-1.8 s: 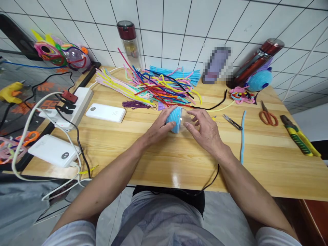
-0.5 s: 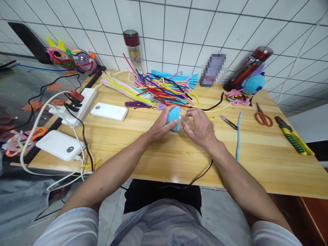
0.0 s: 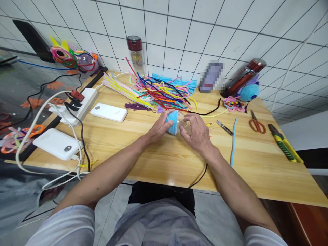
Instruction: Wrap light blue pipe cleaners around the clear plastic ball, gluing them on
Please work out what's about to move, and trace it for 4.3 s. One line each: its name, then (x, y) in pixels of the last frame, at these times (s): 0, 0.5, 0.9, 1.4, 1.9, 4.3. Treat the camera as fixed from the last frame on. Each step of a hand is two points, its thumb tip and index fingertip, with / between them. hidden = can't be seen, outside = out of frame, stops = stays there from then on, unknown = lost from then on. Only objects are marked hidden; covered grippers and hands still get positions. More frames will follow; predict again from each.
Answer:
yellow hot glue gun: hidden (209, 132) hidden hidden hidden (220, 125)
left hand: (175, 121)/(175, 111) (174, 123)/(175, 110) (175, 123)/(176, 110) (175, 122)/(175, 110) (177, 124)/(175, 110) (181, 139)/(172, 106)
right hand: (182, 126)/(182, 122) (180, 126)/(178, 125) (181, 126)/(179, 129) (179, 127)/(177, 126) (179, 129)/(178, 129) (216, 135)/(214, 129)

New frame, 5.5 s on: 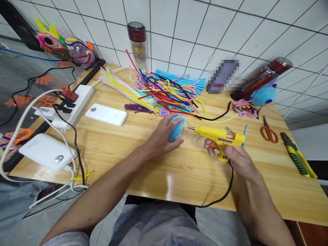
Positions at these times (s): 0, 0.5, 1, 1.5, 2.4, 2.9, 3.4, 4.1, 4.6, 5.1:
yellow hot glue gun: (220, 139) (216, 139) (215, 138) (216, 139) (216, 140) (216, 139) (218, 139) (214, 140) stops
left hand: (181, 140)/(184, 120) (179, 141)/(186, 121) (179, 141)/(186, 122) (180, 141)/(187, 121) (178, 142)/(186, 124) (176, 139)/(185, 123) stops
right hand: (225, 147)/(208, 144) (219, 147)/(204, 146) (220, 147)/(205, 148) (220, 146)/(207, 148) (220, 147)/(206, 149) (220, 147)/(205, 149) (222, 146)/(205, 148) (217, 146)/(202, 149) stops

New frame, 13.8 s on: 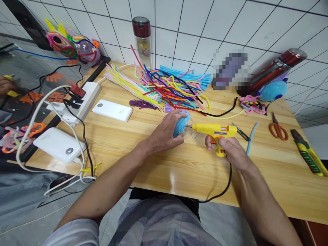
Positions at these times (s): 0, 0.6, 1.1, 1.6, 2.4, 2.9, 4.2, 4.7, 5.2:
yellow hot glue gun: (216, 132) (216, 132) (217, 131) (217, 132) (215, 133) (214, 133) (216, 132) (217, 132) (235, 123)
right hand: (220, 138)/(208, 144) (219, 139)/(208, 146) (220, 138)/(208, 143) (220, 139)/(208, 145) (218, 140)/(207, 146) (218, 140)/(208, 147) (218, 139)/(208, 146) (220, 140)/(209, 146) (230, 132)/(218, 126)

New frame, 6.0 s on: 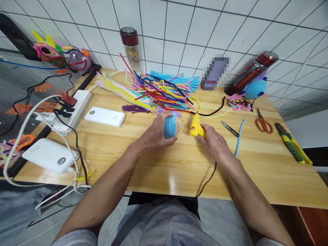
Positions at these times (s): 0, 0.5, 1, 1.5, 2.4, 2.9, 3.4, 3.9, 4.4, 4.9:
yellow hot glue gun: (197, 128) (192, 133) (192, 135) stops
light blue pipe cleaner: (238, 142) (238, 142) (238, 142) (238, 142) (238, 142) (238, 142) (252, 140) (200, 128) (195, 130) (194, 129)
left hand: (175, 138)/(173, 116) (174, 135)/(169, 114) (175, 135)/(168, 114) (175, 136)/(169, 113) (177, 137)/(171, 114) (173, 136)/(174, 115) (169, 138)/(179, 118) (175, 137)/(183, 121) (180, 136)/(185, 124) (179, 137)/(185, 126)
right hand: (199, 136)/(198, 127) (198, 143)/(195, 133) (193, 139)/(195, 132) (196, 134)/(195, 127) (199, 131)/(195, 127) (250, 126)/(250, 128) (245, 121)/(245, 120) (193, 131)/(192, 128) (189, 130)/(188, 132) (187, 130)/(187, 131)

